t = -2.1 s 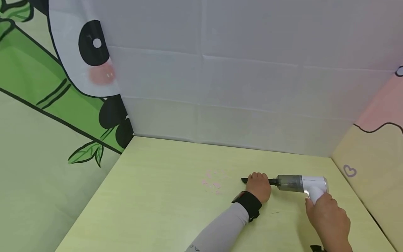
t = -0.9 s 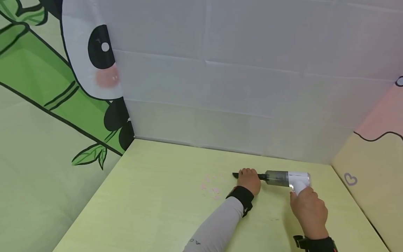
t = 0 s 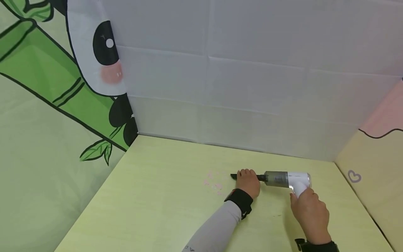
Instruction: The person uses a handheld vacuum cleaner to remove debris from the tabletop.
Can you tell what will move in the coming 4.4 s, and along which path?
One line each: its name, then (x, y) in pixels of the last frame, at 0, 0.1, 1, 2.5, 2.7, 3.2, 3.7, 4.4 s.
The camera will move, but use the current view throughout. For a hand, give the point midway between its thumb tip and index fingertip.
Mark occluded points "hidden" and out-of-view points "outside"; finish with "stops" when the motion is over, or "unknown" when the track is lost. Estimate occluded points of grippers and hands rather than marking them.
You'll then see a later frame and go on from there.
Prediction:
white handheld vacuum cleaner with black nozzle: (283, 179) (282, 179) (275, 186) (274, 185) (274, 181) (290, 183) (291, 187) (282, 199)
left hand: (247, 177) (247, 177) (239, 181) (237, 184) (238, 182) (251, 184) (252, 187) (242, 196)
right hand: (294, 199) (294, 198) (284, 206) (285, 202) (286, 199) (303, 201) (304, 206) (294, 222)

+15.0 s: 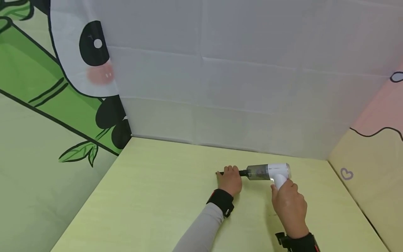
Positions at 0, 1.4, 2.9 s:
white handheld vacuum cleaner with black nozzle: (264, 172) (258, 183) (262, 205)
left hand: (231, 175) (224, 181) (224, 202)
right hand: (275, 186) (266, 201) (273, 223)

